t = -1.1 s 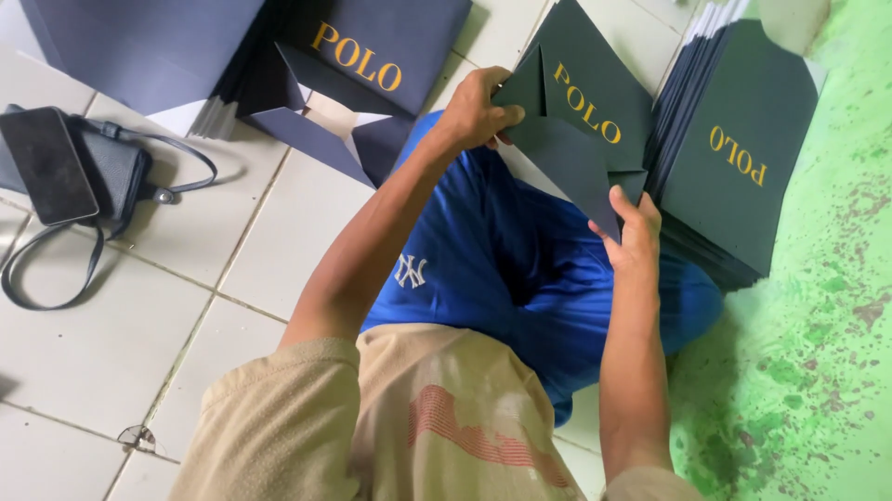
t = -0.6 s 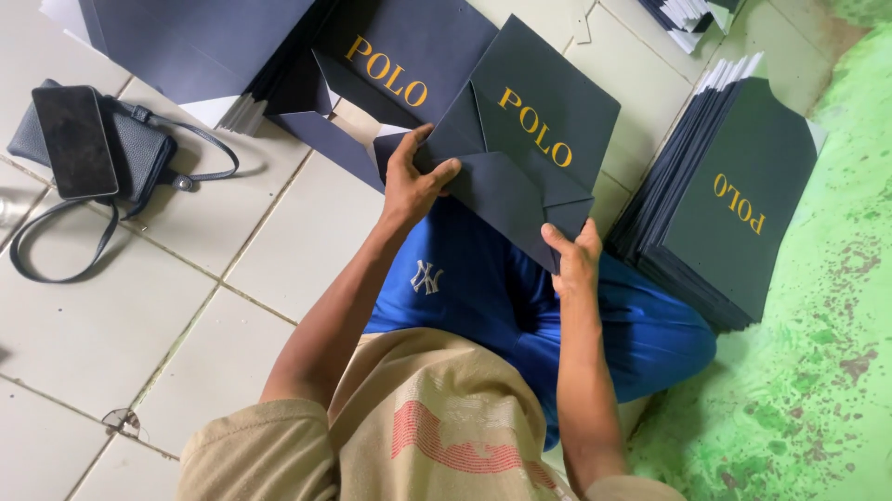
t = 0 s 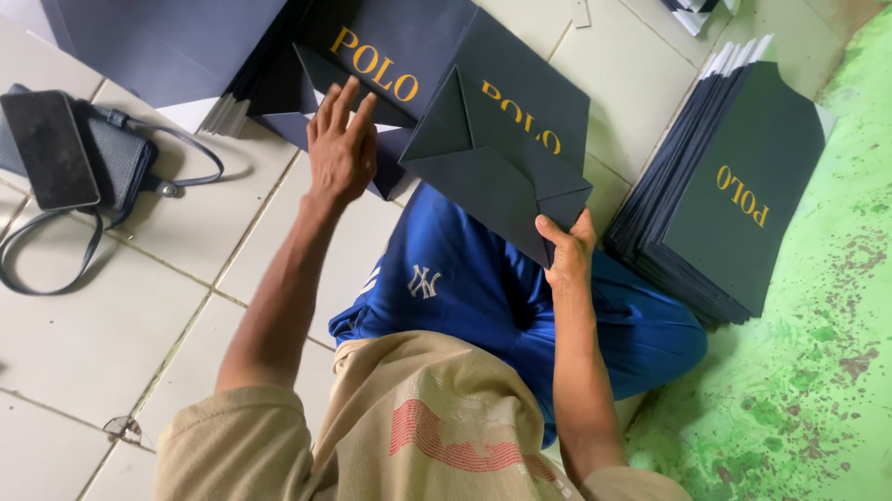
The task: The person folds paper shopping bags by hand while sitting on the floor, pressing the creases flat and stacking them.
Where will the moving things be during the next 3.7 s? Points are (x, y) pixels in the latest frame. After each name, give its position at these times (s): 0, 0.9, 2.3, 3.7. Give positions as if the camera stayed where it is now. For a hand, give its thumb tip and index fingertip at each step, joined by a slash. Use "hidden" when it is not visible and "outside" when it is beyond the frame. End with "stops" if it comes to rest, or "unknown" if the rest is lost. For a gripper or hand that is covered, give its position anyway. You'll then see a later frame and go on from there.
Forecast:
navy POLO paper bag: (502, 139) (388, 59) (369, 76) (362, 65)
left hand: (373, 132)/(376, 102) (370, 161)/(361, 137) (325, 178)/(322, 166) (347, 135)/(318, 80)
right hand: (530, 213)/(556, 197) (393, 129)/(462, 103) (379, 157)/(431, 137) (348, 169)/(354, 112)

